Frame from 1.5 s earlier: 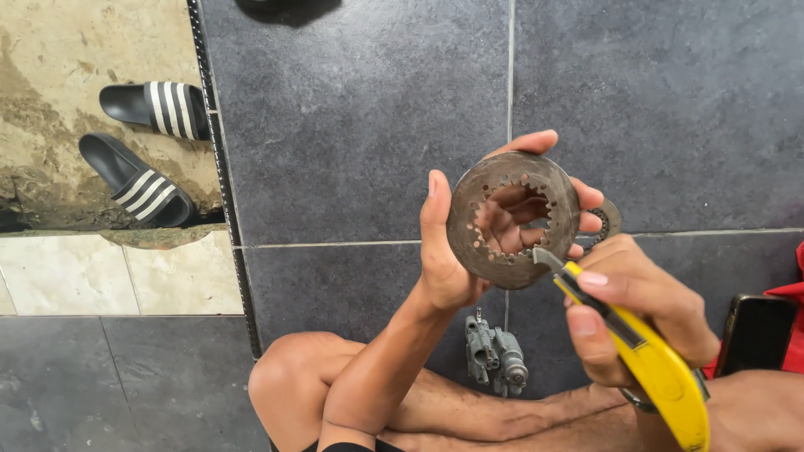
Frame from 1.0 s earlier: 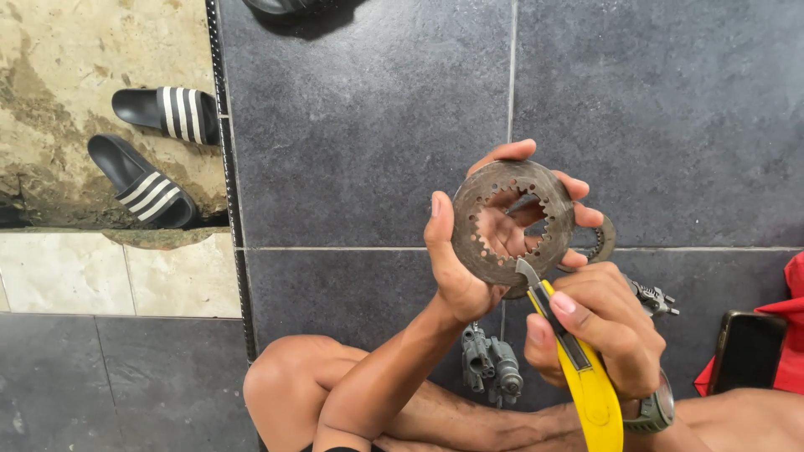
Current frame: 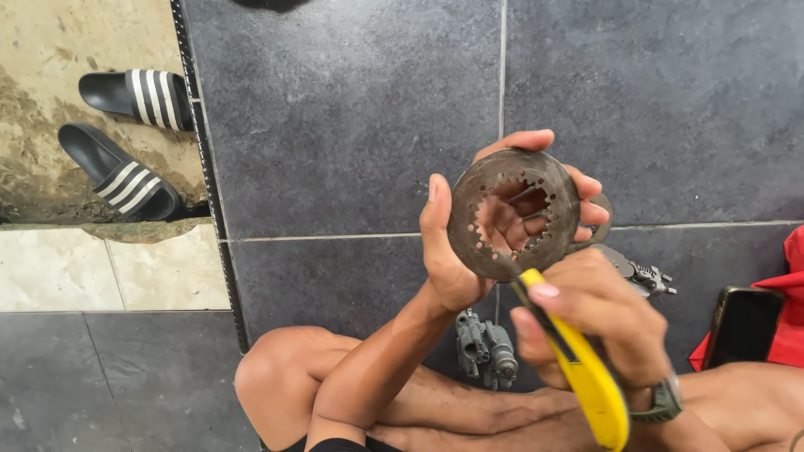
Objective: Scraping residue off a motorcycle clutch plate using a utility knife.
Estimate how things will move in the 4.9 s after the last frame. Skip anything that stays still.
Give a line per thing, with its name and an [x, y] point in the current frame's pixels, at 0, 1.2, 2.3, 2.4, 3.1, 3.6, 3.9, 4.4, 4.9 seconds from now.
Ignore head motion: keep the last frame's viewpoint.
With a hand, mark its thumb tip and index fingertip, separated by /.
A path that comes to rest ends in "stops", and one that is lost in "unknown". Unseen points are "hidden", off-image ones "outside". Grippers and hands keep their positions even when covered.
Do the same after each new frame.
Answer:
dark toothed metal clutch plate: [513, 215] [554, 275] [551, 277] [552, 275] [552, 275] [592, 249] [597, 247] [588, 249] [574, 249]
yellow utility knife: [578, 357] [662, 333] [669, 334] [671, 332] [696, 322] [724, 297] [724, 297] [724, 307] [705, 319]
left hand: [435, 175]/[541, 137] [538, 199]/[627, 204] [540, 194]/[627, 205] [540, 194]/[628, 206] [541, 186]/[633, 206] [579, 237]/[609, 187] [569, 212]/[608, 178] [523, 192]/[603, 183] [507, 189]/[610, 201]
right hand: [522, 308]/[545, 302] [582, 300]/[590, 274] [584, 310]/[592, 285] [585, 307]/[593, 280] [624, 305]/[641, 270] [682, 266]/[708, 229] [681, 270]/[714, 234] [673, 284]/[706, 249] [609, 294]/[614, 260]

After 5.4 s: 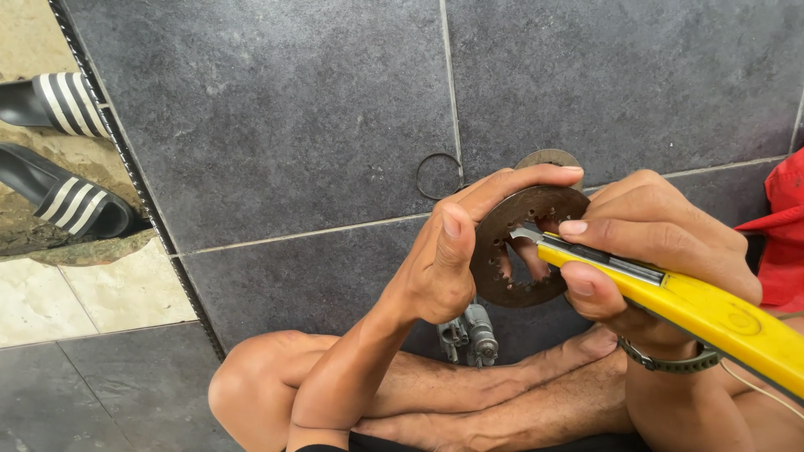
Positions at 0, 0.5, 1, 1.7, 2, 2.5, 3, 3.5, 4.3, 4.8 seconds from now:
left hand: [444, 216]/[568, 180] [440, 217]/[565, 177] [435, 219]/[569, 178] [431, 218]/[573, 174] [434, 214]/[576, 179] [446, 218]/[578, 180] [448, 211]/[582, 176] [443, 204]/[577, 174] [430, 199]/[574, 164] [426, 205]/[558, 156]
right hand: [566, 269]/[571, 238] [578, 273]/[574, 240] [563, 286]/[565, 241] [558, 309]/[566, 245] [572, 297]/[574, 252] [568, 298]/[572, 258] [565, 295]/[570, 251] [566, 294]/[562, 251] [562, 310]/[569, 248] [568, 314]/[566, 253]

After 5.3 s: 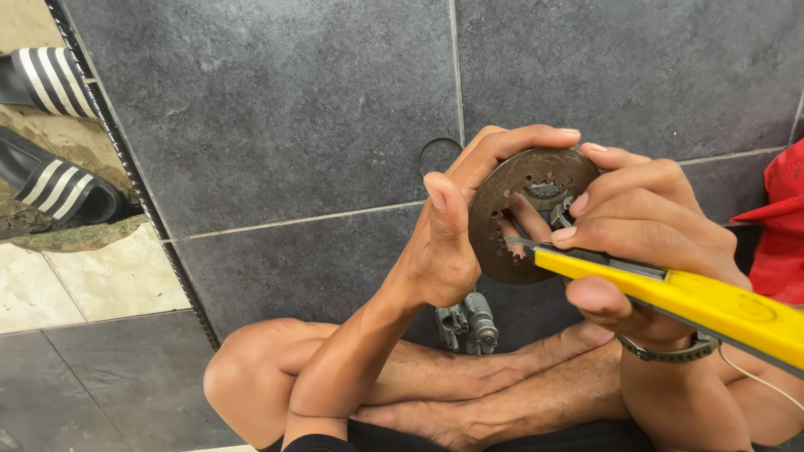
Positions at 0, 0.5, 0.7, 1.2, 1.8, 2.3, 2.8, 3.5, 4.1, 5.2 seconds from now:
dark toothed metal clutch plate: [534, 216] [537, 218] [536, 217] [521, 214] [531, 209] [524, 218] [526, 216] [524, 220] stops
yellow utility knife: [671, 293] [670, 296] [679, 289] [660, 298] [676, 290] [674, 309] [665, 306] [658, 312] [665, 301] [673, 276]
left hand: [421, 187]/[557, 141] [419, 194]/[561, 141] [417, 192]/[560, 140] [403, 185]/[561, 146] [397, 173]/[567, 130] [395, 175]/[578, 136] [428, 185]/[579, 144] [425, 182]/[573, 153] [410, 167]/[562, 154] [428, 146]/[567, 147]
right hand: [576, 301]/[563, 246] [562, 319]/[553, 248] [593, 302]/[575, 246] [568, 305]/[559, 258] [572, 302]/[560, 240] [585, 310]/[570, 266] [565, 300]/[557, 266] [553, 311]/[549, 266] [568, 303]/[563, 261] [593, 277]/[572, 250]

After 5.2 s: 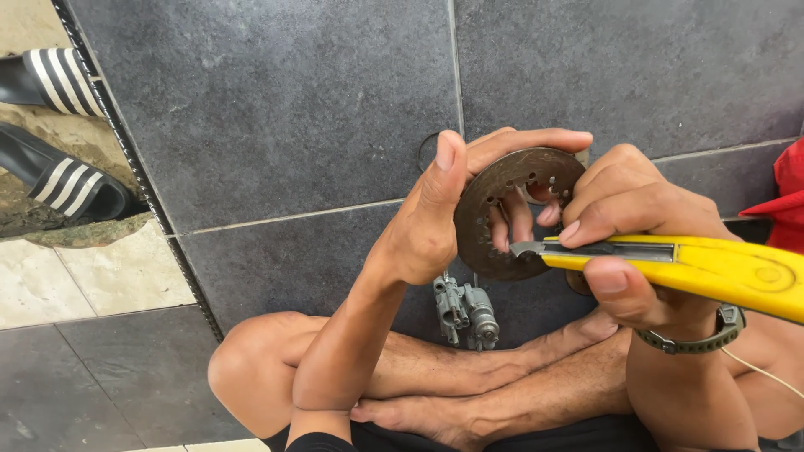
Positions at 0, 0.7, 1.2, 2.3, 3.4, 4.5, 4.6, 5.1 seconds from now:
dark toothed metal clutch plate: [521, 213] [518, 178] [515, 195] [520, 200] [520, 196] [517, 188] [517, 187] [522, 191]
yellow utility knife: [672, 266] [679, 252] [669, 284] [659, 293] [662, 265] [660, 264] [670, 264] [667, 265]
left hand: [434, 140]/[568, 143] [409, 154]/[520, 91] [407, 161]/[539, 102] [406, 159]/[565, 121] [396, 143]/[568, 121] [470, 155]/[569, 92] [466, 150]/[566, 92] [478, 148]/[581, 101]
right hand: [594, 268]/[573, 243] [593, 243]/[578, 221] [555, 274]/[575, 239] [533, 266]/[543, 243] [544, 251]/[560, 225] [530, 256]/[554, 222] [546, 247]/[579, 213] [545, 256]/[567, 223]

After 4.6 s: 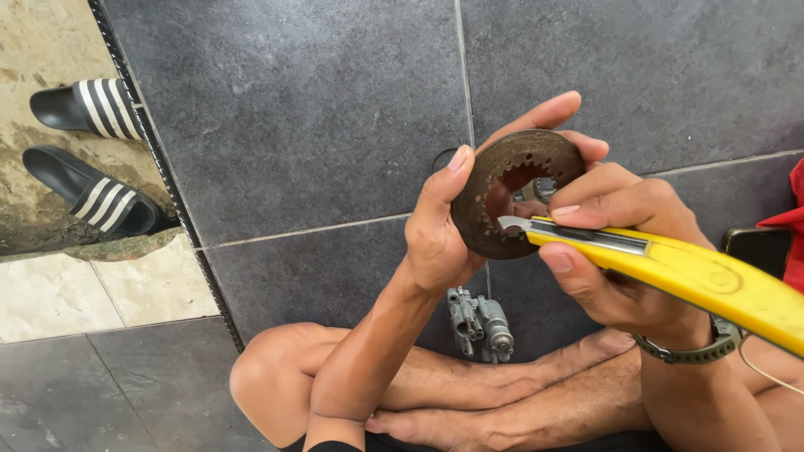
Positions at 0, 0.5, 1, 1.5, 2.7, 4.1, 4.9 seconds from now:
dark toothed metal clutch plate: [518, 193] [523, 197] [518, 194] [516, 197] [496, 184] [475, 190] [501, 222]
yellow utility knife: [666, 265] [665, 267] [659, 267] [658, 272] [650, 286] [683, 245] [629, 317]
left hand: [468, 159]/[562, 105] [479, 158]/[577, 114] [463, 145]/[568, 109] [467, 148]/[571, 118] [431, 150]/[524, 94] [396, 188]/[492, 95] [456, 282]/[499, 113]
right hand: [547, 251]/[576, 217] [547, 260]/[566, 228] [539, 261]/[558, 229] [541, 268]/[556, 234] [524, 266]/[548, 239] [594, 243]/[635, 197] [520, 280]/[543, 247]

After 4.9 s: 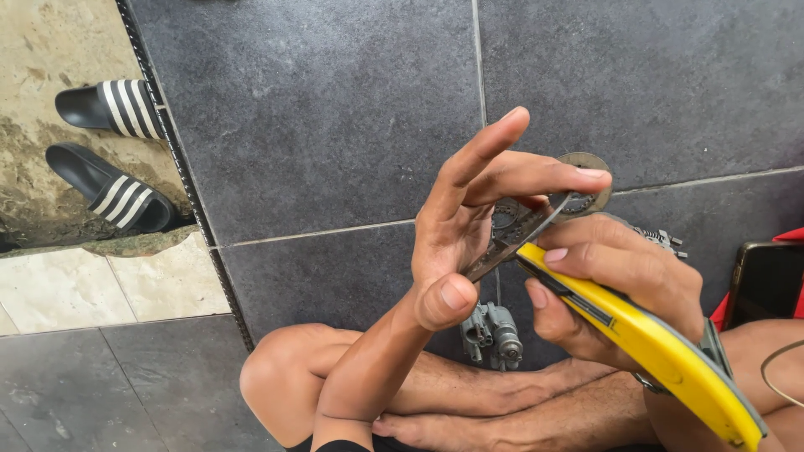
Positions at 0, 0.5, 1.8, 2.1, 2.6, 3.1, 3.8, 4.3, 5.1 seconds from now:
dark toothed metal clutch plate: [518, 237] [519, 243] [510, 263] [512, 269] [513, 283] [514, 282] [509, 263] [517, 273] [509, 272]
yellow utility knife: [647, 336] [652, 341] [660, 349] [633, 364] [620, 375] [616, 377] [651, 358] [617, 370] [660, 373]
left hand: [470, 297]/[519, 123] [464, 301]/[526, 123] [462, 330]/[524, 137] [464, 344]/[535, 153] [467, 367]/[531, 182] [478, 370]/[528, 196] [462, 336]/[516, 188] [471, 351]/[530, 198] [463, 349]/[523, 194]
right hand: [533, 292]/[558, 260] [536, 296]/[565, 262] [544, 314]/[580, 276] [529, 330]/[571, 297] [529, 345]/[569, 313] [528, 343]/[572, 318] [556, 325]/[610, 298] [527, 334]/[569, 308] [551, 344]/[552, 298]

